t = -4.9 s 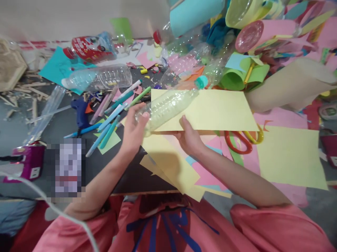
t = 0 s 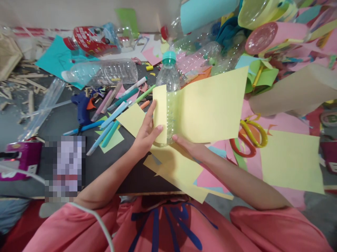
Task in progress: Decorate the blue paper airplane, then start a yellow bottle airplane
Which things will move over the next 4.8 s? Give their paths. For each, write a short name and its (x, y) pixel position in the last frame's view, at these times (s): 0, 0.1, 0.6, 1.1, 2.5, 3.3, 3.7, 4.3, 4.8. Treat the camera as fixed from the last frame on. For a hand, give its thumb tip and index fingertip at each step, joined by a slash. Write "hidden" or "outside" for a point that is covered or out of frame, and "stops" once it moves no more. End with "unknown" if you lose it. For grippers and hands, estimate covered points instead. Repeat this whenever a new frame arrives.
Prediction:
long yellow paper strip: (200, 110) (199, 112) (200, 106) (195, 109) (179, 115) (173, 114) (177, 117) (175, 117) (174, 127)
clear plastic bottle with green cap: (169, 102) (169, 102) (168, 104) (162, 108) (160, 108) (160, 109) (158, 129) stops
left hand: (163, 128)/(156, 99) (162, 127)/(156, 99) (165, 132)/(159, 104) (164, 133)/(156, 106) (170, 141)/(144, 101) (164, 136)/(150, 104) (174, 141)/(176, 131) (175, 140)/(176, 128) (175, 140)/(173, 129)

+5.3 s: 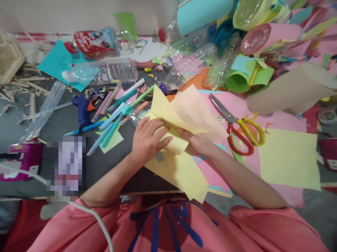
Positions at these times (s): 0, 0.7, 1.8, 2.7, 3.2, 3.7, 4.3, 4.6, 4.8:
long yellow paper strip: (173, 125) (172, 131) (168, 119) (168, 128) (157, 119) (178, 130) (176, 127) (180, 127) (181, 125)
clear plastic bottle with green cap: (157, 129) (159, 127) (160, 111) (169, 117) (151, 108) (169, 138) (174, 136) (180, 136) (182, 134)
left hand: (171, 137)/(172, 131) (164, 130)/(166, 130) (158, 120)/(163, 115) (161, 122)/(166, 120) (158, 124)/(163, 115) (165, 125)/(166, 127) (174, 141)/(163, 128) (166, 133)/(169, 130) (156, 124)/(162, 125)
right hand: (175, 128)/(163, 121) (176, 129)/(164, 120) (179, 126)/(167, 123) (177, 129)/(172, 139) (165, 148)/(168, 122) (197, 112)/(192, 104) (177, 129)/(166, 118) (180, 128)/(169, 119) (182, 127)/(173, 121)

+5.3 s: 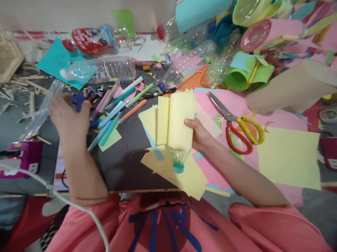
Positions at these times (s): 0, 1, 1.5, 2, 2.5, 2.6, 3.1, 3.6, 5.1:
long yellow paper strip: (180, 120) (181, 119) (188, 110) (193, 105) (193, 105) (193, 105) (190, 108) (185, 114) (182, 121)
clear plastic bottle with green cap: (181, 130) (182, 129) (189, 120) (193, 116) (192, 116) (193, 116) (191, 118) (186, 125) (185, 131)
blue hot glue gun: (81, 101) (113, 105) (132, 108) (138, 112) (139, 114) (139, 114) (139, 112) (135, 108) (124, 100)
right hand: (182, 121)/(174, 118) (183, 119)/(175, 117) (191, 109)/(182, 109) (196, 102)/(186, 104) (197, 103)/(187, 104) (197, 103)/(187, 104) (195, 106)/(186, 106) (189, 112)/(179, 114) (183, 120)/(171, 116)

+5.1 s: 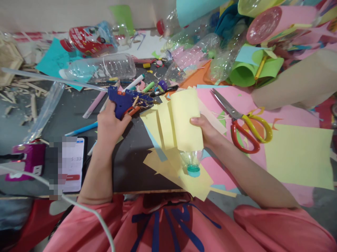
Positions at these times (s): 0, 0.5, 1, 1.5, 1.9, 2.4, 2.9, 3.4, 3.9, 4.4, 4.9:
long yellow paper strip: (184, 120) (186, 117) (186, 118) (186, 117) (186, 116) (186, 113) (187, 111) (192, 108) (196, 104) (186, 113) (181, 118)
clear plastic bottle with green cap: (188, 130) (189, 128) (189, 128) (189, 128) (189, 127) (187, 123) (186, 120) (190, 118) (194, 114) (187, 123) (184, 129)
blue hot glue gun: (124, 100) (92, 89) (97, 96) (73, 95) (81, 99) (83, 105) stops
left hand: (126, 114)/(123, 101) (112, 105)/(93, 95) (107, 107)/(102, 107) (89, 104)/(77, 101) (94, 101)/(77, 97) (155, 115)/(164, 113) (156, 117)/(165, 111) (156, 134)/(168, 114) (153, 134)/(166, 119) (172, 153)/(187, 138) (172, 150)/(187, 135)
right hand: (186, 119)/(173, 115) (188, 115)/(176, 114) (187, 116)/(176, 114) (188, 115)/(176, 115) (189, 114)/(177, 115) (189, 112)/(180, 112) (189, 110)/(179, 111) (196, 105)/(182, 112) (201, 99)/(183, 101) (195, 104)/(172, 112) (186, 109)/(167, 118)

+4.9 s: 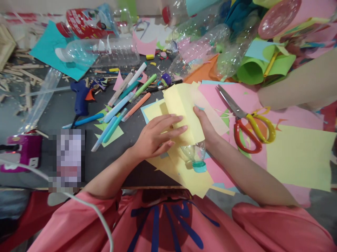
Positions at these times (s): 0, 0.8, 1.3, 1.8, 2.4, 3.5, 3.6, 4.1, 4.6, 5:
long yellow paper strip: (184, 114) (181, 124) (183, 117) (181, 120) (182, 116) (179, 114) (182, 108) (202, 93) (198, 98) (184, 68)
clear plastic bottle with green cap: (187, 125) (186, 133) (186, 128) (183, 129) (184, 126) (178, 123) (180, 118) (196, 100) (189, 102) (174, 74)
left hand: (174, 147)/(191, 132) (161, 129)/(170, 108) (167, 125)/(168, 123) (163, 130)/(172, 107) (169, 137)/(178, 116) (162, 126)/(169, 102) (164, 127)/(172, 106) (173, 136)/(175, 115) (161, 124)/(159, 101) (130, 105)/(129, 89)
right hand: (191, 104)/(170, 113) (186, 112)/(173, 126) (183, 107)/(171, 118) (184, 114)/(173, 111) (188, 109)/(175, 108) (184, 122)/(174, 106) (186, 117)/(181, 104) (197, 104)/(196, 94) (227, 93)/(205, 91) (237, 93)/(216, 82)

